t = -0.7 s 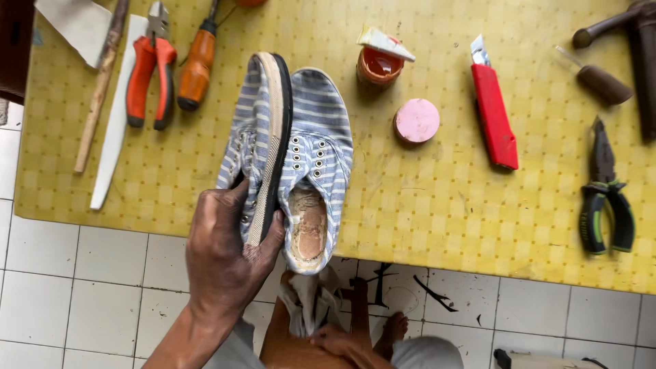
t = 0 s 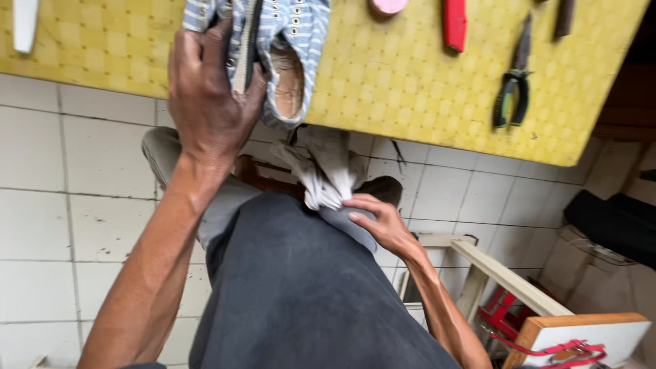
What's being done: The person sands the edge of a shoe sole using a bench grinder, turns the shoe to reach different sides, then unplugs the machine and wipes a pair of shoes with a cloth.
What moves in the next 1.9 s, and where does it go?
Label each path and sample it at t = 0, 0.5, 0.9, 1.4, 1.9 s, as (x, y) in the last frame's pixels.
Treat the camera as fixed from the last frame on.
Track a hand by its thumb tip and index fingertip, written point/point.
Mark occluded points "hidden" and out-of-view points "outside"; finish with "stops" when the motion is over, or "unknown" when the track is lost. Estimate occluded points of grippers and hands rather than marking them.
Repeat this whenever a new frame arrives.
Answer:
white cloth: (324, 169) (349, 159) (369, 197) (299, 209) (316, 195)
right hand: (351, 221)/(342, 211) (381, 186)/(375, 173) (459, 266)/(460, 210) (264, 283)/(258, 257) (307, 216)/(309, 219)

